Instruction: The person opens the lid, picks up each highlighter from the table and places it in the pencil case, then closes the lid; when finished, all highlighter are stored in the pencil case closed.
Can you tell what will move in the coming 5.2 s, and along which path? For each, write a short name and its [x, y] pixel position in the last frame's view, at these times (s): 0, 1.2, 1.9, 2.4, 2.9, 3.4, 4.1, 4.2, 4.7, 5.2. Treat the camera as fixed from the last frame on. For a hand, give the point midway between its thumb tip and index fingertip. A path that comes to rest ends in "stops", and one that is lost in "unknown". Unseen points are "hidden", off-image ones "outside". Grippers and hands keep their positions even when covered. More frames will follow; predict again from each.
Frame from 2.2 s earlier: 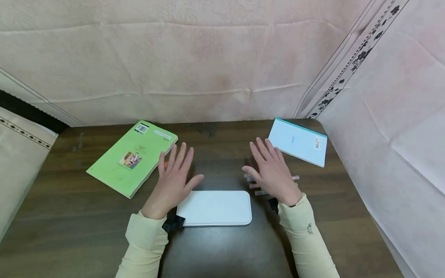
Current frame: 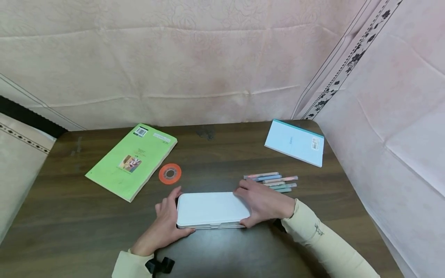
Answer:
peach highlighter with pink cap: [261, 175] [262, 174] [262, 170] [247, 188] [223, 206] stops
blue highlighter: [264, 178] [264, 178] [264, 178] [264, 178] [264, 178] [264, 178] [265, 176] [264, 176] [266, 171] [247, 188]
right hand: [235, 210] [272, 169] [272, 169] [257, 188] [232, 206] [246, 194] [275, 175] [274, 175] [280, 172] [260, 187]

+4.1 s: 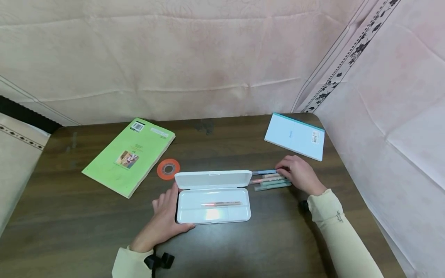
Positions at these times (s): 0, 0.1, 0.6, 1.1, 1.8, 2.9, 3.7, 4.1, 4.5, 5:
blue highlighter: [265, 172] [265, 172] [266, 167] [247, 186] [225, 199] stops
right hand: [275, 171] [274, 170] [280, 167] [260, 184] [236, 199] [255, 186] [286, 172] [285, 172] [286, 172] [279, 181]

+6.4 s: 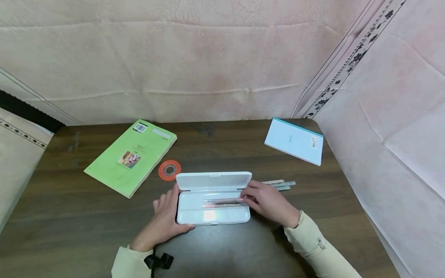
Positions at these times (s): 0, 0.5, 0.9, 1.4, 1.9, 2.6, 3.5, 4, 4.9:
cream highlighter with pink cap: [270, 182] [270, 182] [270, 182] [270, 182] [267, 183] [267, 180] [263, 191] [229, 201] [214, 207]
right hand: [241, 200] [230, 203] [231, 203] [261, 185] [275, 181] [272, 180] [271, 191] [240, 201] [229, 205]

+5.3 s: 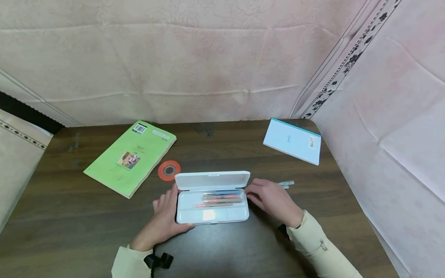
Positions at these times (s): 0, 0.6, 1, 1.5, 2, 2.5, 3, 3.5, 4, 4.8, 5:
teal highlighter: [271, 188] [271, 189] [271, 188] [270, 190] [269, 191] [244, 199] [208, 214] [201, 218] stops
right hand: [245, 197] [279, 189] [279, 190] [279, 193] [279, 193] [255, 199] [220, 212] [210, 215] [217, 212] [279, 188] [281, 189]

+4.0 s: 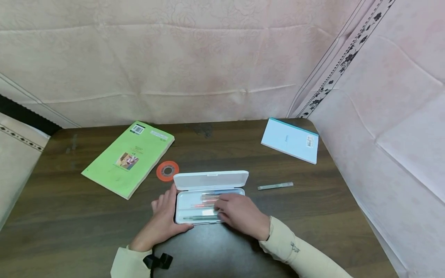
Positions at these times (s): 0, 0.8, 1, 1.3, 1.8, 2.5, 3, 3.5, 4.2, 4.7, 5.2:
light green highlighter: [275, 186] [275, 186] [276, 187] [275, 186] [266, 192] [216, 208] [201, 211] stops
right hand: [216, 211] [277, 187] [279, 187] [278, 188] [269, 194] [221, 209] [208, 211] [209, 209] [242, 179] [245, 176] [243, 189]

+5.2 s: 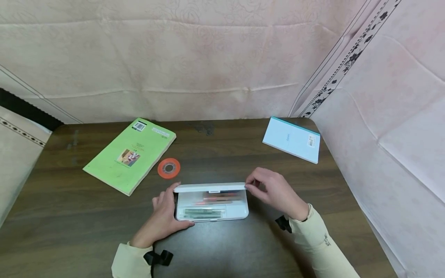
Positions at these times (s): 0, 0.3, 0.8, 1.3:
right hand: [245, 188] [242, 200] [238, 200] [238, 202]

